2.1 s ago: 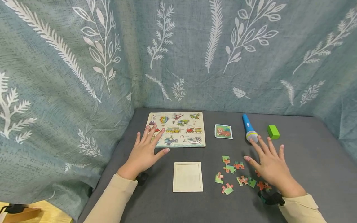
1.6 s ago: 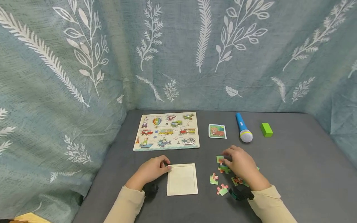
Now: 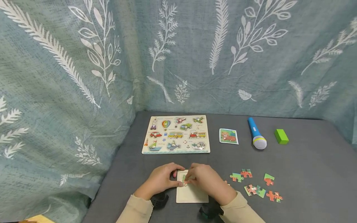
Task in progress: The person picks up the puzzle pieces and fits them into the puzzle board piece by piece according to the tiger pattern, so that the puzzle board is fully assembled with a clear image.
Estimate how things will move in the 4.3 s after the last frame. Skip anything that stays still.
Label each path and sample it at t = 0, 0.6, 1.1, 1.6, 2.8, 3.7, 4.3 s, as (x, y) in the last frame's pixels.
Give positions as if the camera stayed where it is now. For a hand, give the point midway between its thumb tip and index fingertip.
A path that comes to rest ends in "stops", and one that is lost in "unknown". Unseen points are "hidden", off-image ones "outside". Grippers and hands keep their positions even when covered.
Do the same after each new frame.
red and teal jigsaw piece: (247, 173) (247, 173) (244, 173) (246, 171) (199, 186) stops
mostly green edge jigsaw piece: (237, 177) (237, 177) (237, 177) (237, 177) (237, 177) (230, 169) (206, 162)
right hand: (181, 180) (179, 183) (241, 166) (238, 164) (194, 184) (220, 169) (199, 157)

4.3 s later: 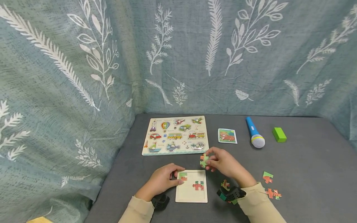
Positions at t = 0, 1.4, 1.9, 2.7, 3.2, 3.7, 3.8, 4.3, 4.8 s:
mostly green edge jigsaw piece: (204, 162) (194, 174) (188, 176) hidden hidden hidden hidden (187, 175) (187, 175)
right hand: (198, 158) (187, 168) (180, 176) stops

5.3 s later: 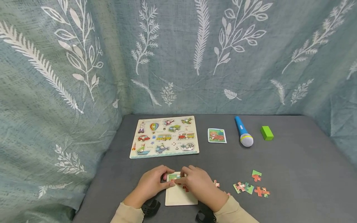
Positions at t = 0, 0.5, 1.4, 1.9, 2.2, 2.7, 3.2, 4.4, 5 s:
light green and orange corner jigsaw piece: (216, 184) (216, 184) (216, 184) (216, 184) (216, 185) (215, 188) (214, 184) (190, 170) (180, 182)
right hand: (172, 180) (172, 179) (170, 180) (170, 180) (183, 177) (204, 184) (201, 179) (183, 165) (174, 178)

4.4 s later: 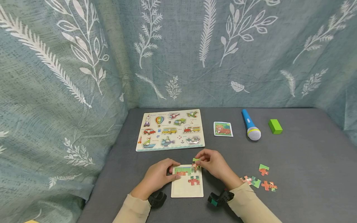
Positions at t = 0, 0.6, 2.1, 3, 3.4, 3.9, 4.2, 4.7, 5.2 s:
light green and orange corner jigsaw piece: (196, 164) (186, 176) (176, 187) (176, 190) stops
green and pink-red edge jigsaw piece: (232, 191) (232, 191) (232, 191) (221, 187) (199, 160) (188, 168) (187, 169) (190, 179) (186, 186)
right hand: (188, 159) (180, 172) (166, 198) (211, 184) (191, 156) (182, 162) (181, 163) (182, 169) (177, 185)

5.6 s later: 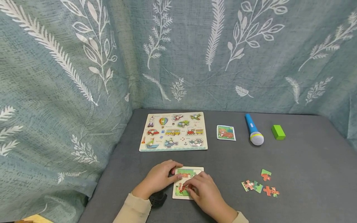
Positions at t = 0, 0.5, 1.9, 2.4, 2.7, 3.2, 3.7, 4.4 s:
jigsaw piece with tiger face: (248, 185) (248, 185) (248, 185) (248, 185) (246, 185) (209, 173) (196, 173) (188, 167)
right hand: (177, 186) (177, 191) (180, 196) (224, 172) (237, 184) (201, 167) (189, 167) (183, 164)

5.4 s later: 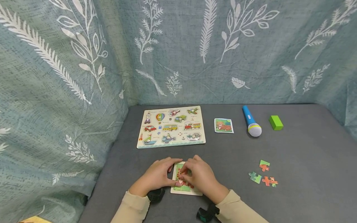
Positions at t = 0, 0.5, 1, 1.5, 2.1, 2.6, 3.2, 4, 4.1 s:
square wooden puzzle board: (181, 182) (185, 172) (185, 171) (182, 175) (185, 172) (183, 174) (185, 173) (188, 176) (189, 173)
right hand: (174, 174) (171, 178) (172, 178) (173, 177) (172, 179) (173, 178) (173, 180) (238, 179) (240, 179)

